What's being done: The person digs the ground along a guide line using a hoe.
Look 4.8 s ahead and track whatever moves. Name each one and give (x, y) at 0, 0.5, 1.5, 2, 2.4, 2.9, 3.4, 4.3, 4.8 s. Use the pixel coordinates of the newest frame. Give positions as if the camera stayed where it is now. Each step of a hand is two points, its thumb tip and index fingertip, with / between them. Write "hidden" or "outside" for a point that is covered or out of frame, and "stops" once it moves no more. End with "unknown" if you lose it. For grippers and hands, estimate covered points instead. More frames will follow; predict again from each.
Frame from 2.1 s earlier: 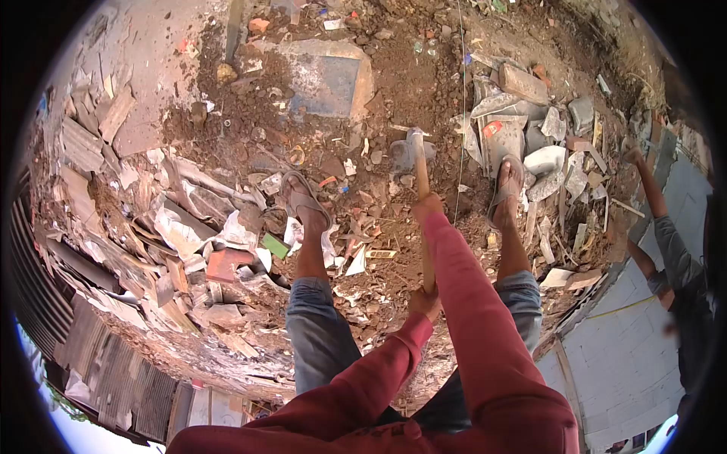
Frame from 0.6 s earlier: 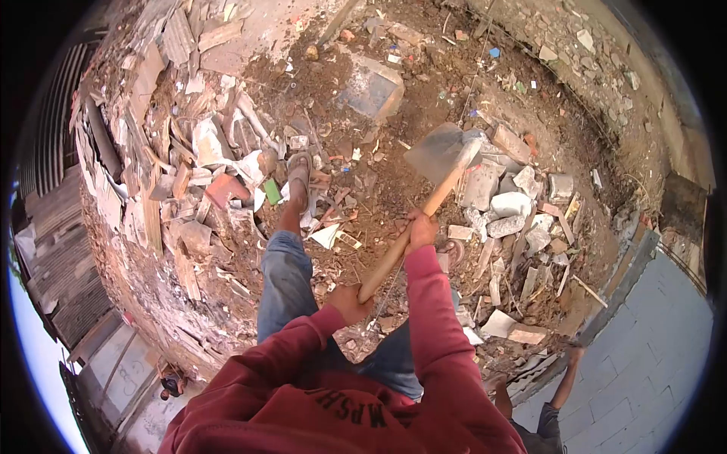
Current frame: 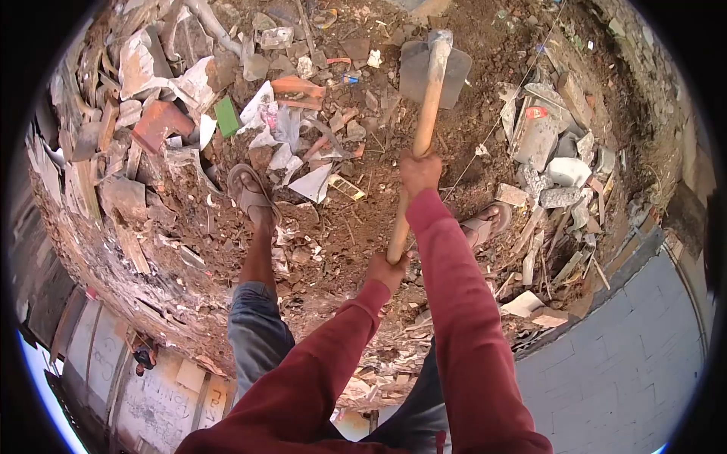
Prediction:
hoe with wooden handle: (426, 127) (447, 136) (474, 123) (477, 123) (501, 106) (507, 103) (506, 123) (446, 167) (459, 156)
left hand: (413, 252)/(402, 264) (411, 250)/(399, 259) (435, 228)/(419, 234) (432, 224)/(414, 235) (450, 222)/(434, 231) (447, 216)/(431, 228) (440, 238)/(425, 250) (410, 292)/(396, 297) (401, 270)/(384, 273)
right hand: (409, 154)/(414, 159) (420, 159)/(424, 165) (452, 135)/(454, 143) (456, 133)/(456, 142) (473, 119)/(472, 129) (474, 118)/(475, 128) (474, 138)/(474, 147) (419, 187)/(422, 194) (434, 173)/(435, 182)

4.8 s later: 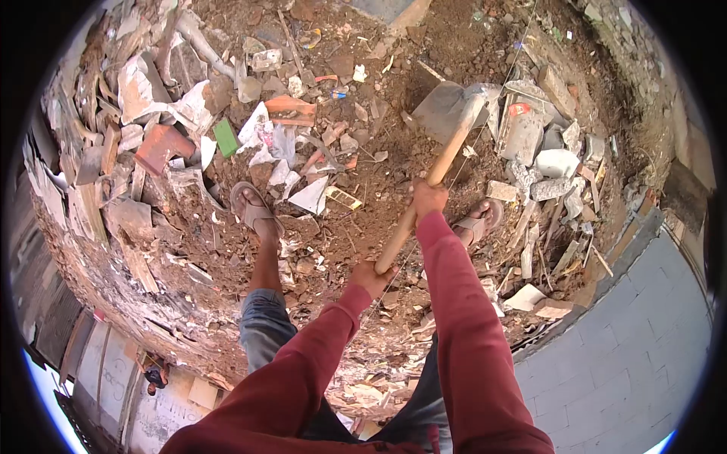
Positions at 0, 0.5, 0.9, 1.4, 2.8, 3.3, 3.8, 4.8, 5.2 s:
hoe with wooden handle: (445, 159) (442, 174) (432, 141) (464, 115) (371, 143) (408, 171) (432, 167) (435, 158) (439, 162)
left hand: (399, 270)/(384, 275) (407, 282)/(392, 290) (414, 249)/(405, 260) (424, 229)/(408, 241) (274, 306)/(266, 298) (400, 293)/(393, 296) (396, 273)/(383, 277) (406, 263)/(399, 270) (405, 274)/(396, 278)
right hand: (423, 177)/(425, 185) (419, 193)/(420, 194) (416, 157)/(423, 160) (442, 127)/(443, 137) (287, 196)/(298, 197) (392, 196)/(399, 205) (412, 177)/(416, 184) (417, 177)/(417, 184) (416, 181)/(417, 189)

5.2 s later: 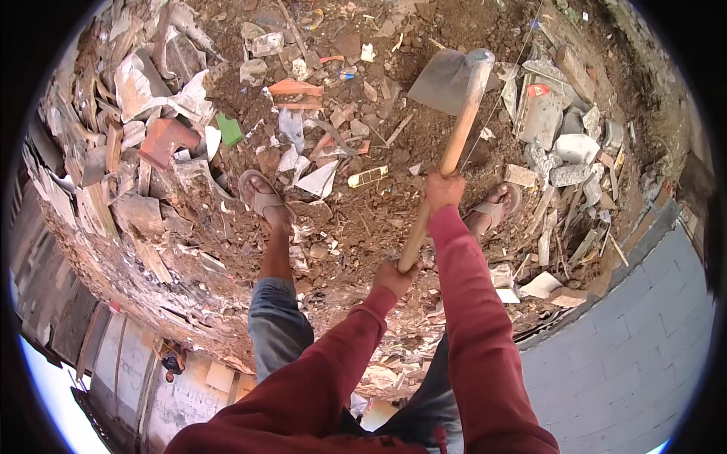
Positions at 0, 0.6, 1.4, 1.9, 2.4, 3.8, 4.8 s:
hoe with wooden handle: (456, 145) (438, 191) (446, 142) (452, 151) (416, 196) (388, 218) outside
left hand: (420, 263)/(410, 267) (404, 294)/(390, 301) (412, 261)/(406, 266) (414, 264)/(407, 269) (401, 307)/(392, 315) (375, 316)/(361, 324) outside/(290, 445)
right hand: (431, 166)/(433, 174) (413, 212)/(414, 218) (423, 166)/(428, 171) (427, 170)/(432, 176) (399, 223)/(403, 226) (372, 237)/(374, 240) (410, 410)/(413, 400)

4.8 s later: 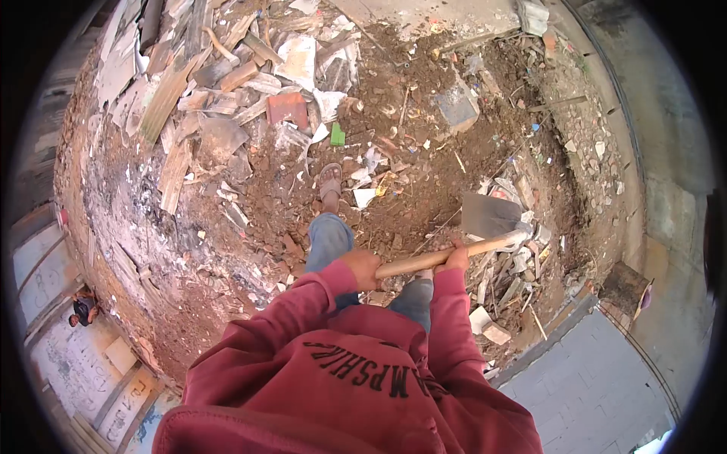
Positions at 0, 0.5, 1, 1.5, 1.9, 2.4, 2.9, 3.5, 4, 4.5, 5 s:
hoe with wooden handle: (463, 252) (489, 352) (445, 351) (448, 227) (409, 230) (390, 239) (402, 240) (403, 245) (378, 265) (398, 256) (405, 252)
left hand: (383, 285)/(373, 273) (442, 373)/(444, 365) (372, 367)/(370, 355) (400, 278)/(392, 273) (383, 282)/(375, 282) (368, 298)/(360, 301) (371, 293)/(365, 293) (369, 298)/(364, 299) (353, 314)/(345, 316) (365, 303)/(359, 305) (368, 297)/(362, 298)
right hand: (455, 238)/(453, 241) (503, 326)/(499, 330) (462, 333)/(459, 334) (437, 224)/(439, 227) (399, 235)/(408, 236) (378, 250)/(386, 252) (390, 247)/(395, 249) (390, 252)/(395, 254) (366, 268)/(369, 272) (386, 261)/(388, 264) (392, 256)/(394, 259)

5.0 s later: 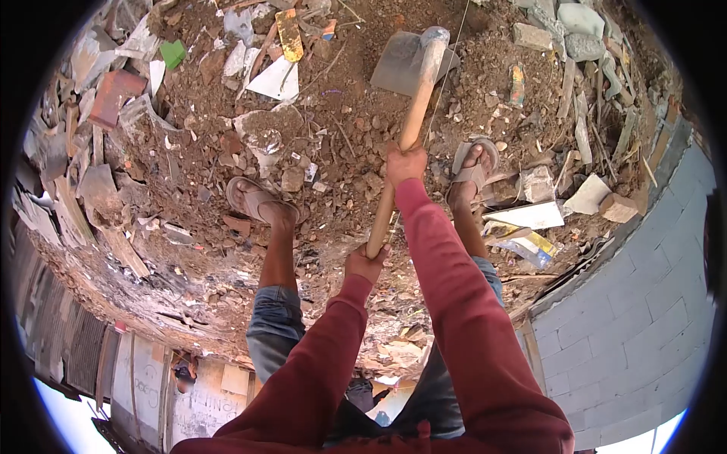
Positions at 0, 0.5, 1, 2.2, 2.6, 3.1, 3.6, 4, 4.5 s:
hoe with wooden handle: (412, 124) (369, 211) (351, 226) (383, 135) (358, 204) (342, 242) (366, 212) (365, 178) (372, 227)
left hand: (389, 249)/(381, 251) (378, 309)/(365, 318) (343, 336)/(324, 333) (387, 246)/(379, 245) (361, 304)/(354, 307) (339, 338)/(327, 343) (303, 314)/(292, 309) (354, 283)/(344, 282) (365, 327)/(357, 328)
right hand: (391, 147)/(398, 149) (357, 221)/(363, 225) (347, 218)/(349, 222) (368, 128)/(375, 129) (349, 215)/(361, 207) (336, 244)/(340, 244) (319, 248)/(326, 246) (353, 188)/(359, 190) (359, 244)/(367, 243)

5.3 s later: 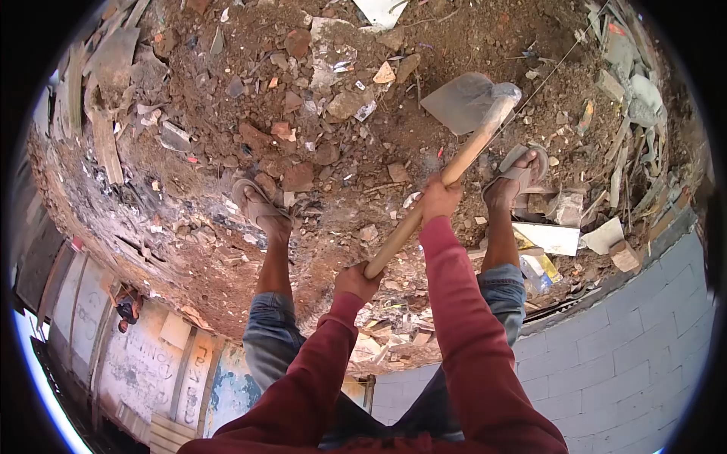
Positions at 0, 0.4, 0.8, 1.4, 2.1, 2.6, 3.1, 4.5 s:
hoe with wooden handle: (458, 166) (418, 173) (432, 163) (390, 206) (403, 145) (443, 125) (398, 185) (647, 428)
left hand: (385, 270)/(371, 267) (375, 282)/(362, 281) (381, 270)/(367, 271) (373, 308)/(348, 310) (255, 270)/(244, 265) (385, 234)/(371, 233) (352, 285)/(336, 285) outside
right hand: (431, 173)/(436, 173) (401, 178)/(407, 180) (410, 167)/(415, 172) (376, 205)/(378, 208) (321, 176)/(340, 173) (424, 135)/(434, 134) (380, 192)/(386, 196) (670, 362)/(664, 370)

